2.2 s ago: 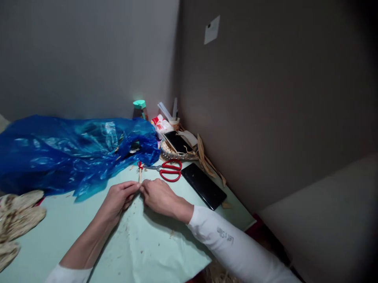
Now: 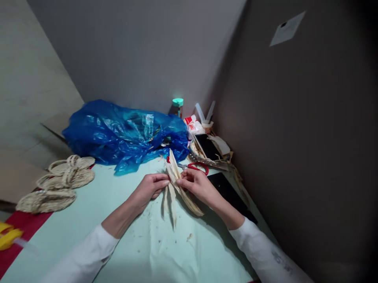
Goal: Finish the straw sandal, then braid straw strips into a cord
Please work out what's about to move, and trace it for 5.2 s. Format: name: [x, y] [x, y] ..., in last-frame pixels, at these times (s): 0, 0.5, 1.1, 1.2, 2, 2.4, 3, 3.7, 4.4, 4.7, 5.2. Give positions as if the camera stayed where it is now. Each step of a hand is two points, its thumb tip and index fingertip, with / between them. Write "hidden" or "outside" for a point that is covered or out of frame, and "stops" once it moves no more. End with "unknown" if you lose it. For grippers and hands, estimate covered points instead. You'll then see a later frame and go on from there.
braided straw cord with red tie: [169, 189] [164, 182] [162, 186] [162, 186] [163, 190] [163, 188] [164, 181] [166, 177] [165, 176] [167, 176] [168, 178]
wide dried husk leaf: [182, 187] [187, 184] [233, 164] [240, 162] [237, 168] stops
narrow dried husk strip: hidden [173, 186] [176, 198] [176, 198] [178, 193] [175, 190] [296, 149] [223, 160] [172, 184] [170, 187] [171, 189]
left hand: [172, 182]/[172, 182] [171, 181]/[167, 184] [171, 182]/[164, 186] [171, 182]/[165, 186] [173, 183]/[169, 186] [172, 186]/[172, 183] [171, 185]/[168, 186] [171, 180]/[172, 181] [169, 179]/[166, 179] [171, 182]/[169, 180] [173, 182]/[171, 180]
right hand: [176, 181]/[182, 182] [184, 171]/[185, 175] unknown

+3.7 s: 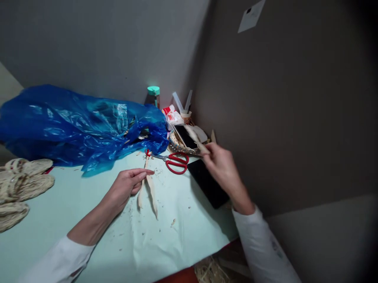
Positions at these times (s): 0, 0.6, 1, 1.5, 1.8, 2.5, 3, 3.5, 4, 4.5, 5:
narrow dried husk strip: [201, 147] [152, 176] [151, 180] [152, 182] [151, 183] [157, 183] [156, 197] [159, 198] [161, 198] [164, 198] [164, 204]
left hand: [152, 172]/[153, 173] [149, 172]/[146, 172] [151, 174]/[150, 173] [154, 174]/[152, 173] [154, 177]/[151, 175] [151, 176]/[150, 174] [151, 175]/[152, 174] [150, 173]/[146, 179] [148, 171]/[148, 179] [148, 174]/[147, 177] [148, 174]/[145, 169]
right hand: [204, 155]/[201, 154] [151, 180]/[154, 195] [152, 191]/[151, 206] [151, 192]/[153, 206] [147, 193]/[153, 208] [149, 177]/[150, 177] [148, 176]/[156, 179] [144, 180]/[153, 190] [150, 186]/[145, 189] [144, 172]/[145, 180] [145, 170]/[146, 183]

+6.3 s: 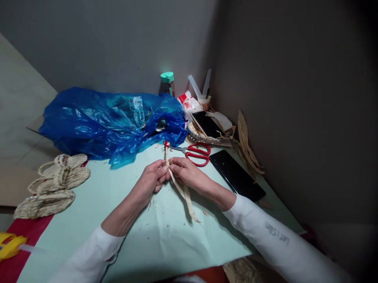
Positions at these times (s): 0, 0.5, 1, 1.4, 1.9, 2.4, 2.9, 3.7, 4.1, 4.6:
wide dried husk leaf: [245, 141] [245, 141] [245, 141] [245, 141] [245, 141] [245, 141] [245, 141] [239, 127] [237, 129] [238, 134]
narrow dried husk strip: [187, 197] [183, 198] [179, 199] [171, 205] hidden hidden hidden hidden hidden hidden
left hand: [172, 166]/[170, 169] [170, 170]/[170, 176] [172, 170]/[170, 168] [168, 171]/[166, 167] [179, 188]/[177, 198] [175, 168]/[174, 173] [173, 170]/[168, 174] [170, 169]/[170, 170] stops
right hand: [169, 168]/[167, 174] [170, 179]/[168, 177] [167, 165]/[167, 173] [168, 168]/[173, 181] [170, 169]/[165, 176] [171, 171]/[170, 182] [176, 180]/[174, 174] [242, 136]/[239, 136] [244, 140]/[238, 141] [245, 144]/[240, 145]

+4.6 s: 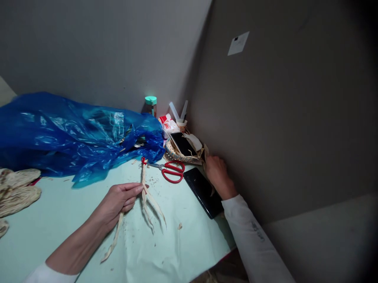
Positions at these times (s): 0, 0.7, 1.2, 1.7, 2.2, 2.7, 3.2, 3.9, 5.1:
braided straw cord with red tie: [144, 182] [141, 186] [135, 202] [137, 198] [140, 194] [139, 188] [141, 181] [142, 184] [139, 189]
wide dried husk leaf: [206, 155] [171, 177] [151, 195] [151, 199] [154, 183] [185, 173] [210, 165] stops
long narrow dried husk strip: hidden hidden hidden [156, 170] [172, 161] [189, 152] [153, 201] [154, 229] [153, 245]
left hand: [146, 187]/[146, 188] [146, 185]/[141, 175] [147, 184]/[142, 190] [146, 184]/[142, 189] [145, 183]/[143, 186] [142, 184]/[139, 184] [141, 185]/[143, 185] [145, 187]/[142, 186] [144, 191]/[138, 196]
right hand: [211, 163]/[208, 164] [168, 172]/[168, 169] [149, 182]/[153, 184] [156, 174]/[161, 172] [153, 178]/[159, 182] [193, 158]/[193, 170] [158, 208]/[154, 207] [152, 204]/[160, 212] [146, 193]/[148, 204]

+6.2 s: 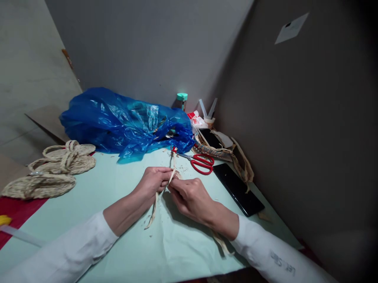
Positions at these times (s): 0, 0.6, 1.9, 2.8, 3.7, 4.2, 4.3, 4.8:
braided straw cord with red tie: [172, 169] [171, 169] [181, 167] [176, 169] stops
long narrow dried husk strip: [216, 238] [208, 217] [197, 220] hidden [176, 220] [162, 218] [159, 218] [155, 215]
left hand: [178, 176]/[178, 176] [175, 176]/[175, 175] [176, 169]/[173, 178] [179, 175]/[177, 185] [177, 174]/[178, 182] [184, 189]/[182, 199] [178, 175]/[175, 187] [183, 175]/[176, 175]
right hand: [175, 191]/[174, 197] [171, 173]/[171, 182] [179, 174]/[175, 179] [182, 189]/[179, 187] [177, 172]/[181, 188] [178, 175]/[175, 181] [177, 174]/[175, 181] [179, 179]/[178, 189]

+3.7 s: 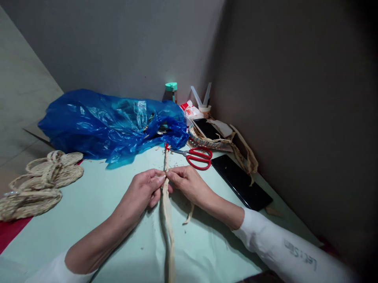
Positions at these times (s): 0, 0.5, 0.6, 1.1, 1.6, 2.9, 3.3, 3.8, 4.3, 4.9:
braided straw cord with red tie: [166, 170] [167, 168] [168, 168] [169, 169] [166, 171] [164, 174] [162, 174] [165, 182] [161, 188] [160, 186]
wide dried husk leaf: [247, 149] [247, 149] [247, 149] [247, 149] [247, 149] [178, 187] [178, 190] [179, 188] [177, 188] [183, 183]
long narrow dried husk strip: [168, 228] [150, 230] [146, 230] [143, 225] [149, 219] [151, 232] [150, 233] [153, 237] [153, 240] [154, 241]
left hand: [167, 175]/[170, 184] [176, 192]/[176, 202] [166, 177]/[166, 190] [174, 176]/[169, 175] [170, 179]/[167, 175] [170, 175]/[165, 165] [171, 173]/[168, 177] [171, 175]/[165, 179] stops
right hand: [167, 173]/[173, 190] [168, 176]/[166, 184] [168, 176]/[165, 183] [170, 181]/[170, 192] [190, 156]/[193, 161] [171, 172]/[181, 177] [170, 177]/[178, 182] [175, 171]/[181, 178] [174, 172]/[180, 178] [181, 162]/[187, 168]

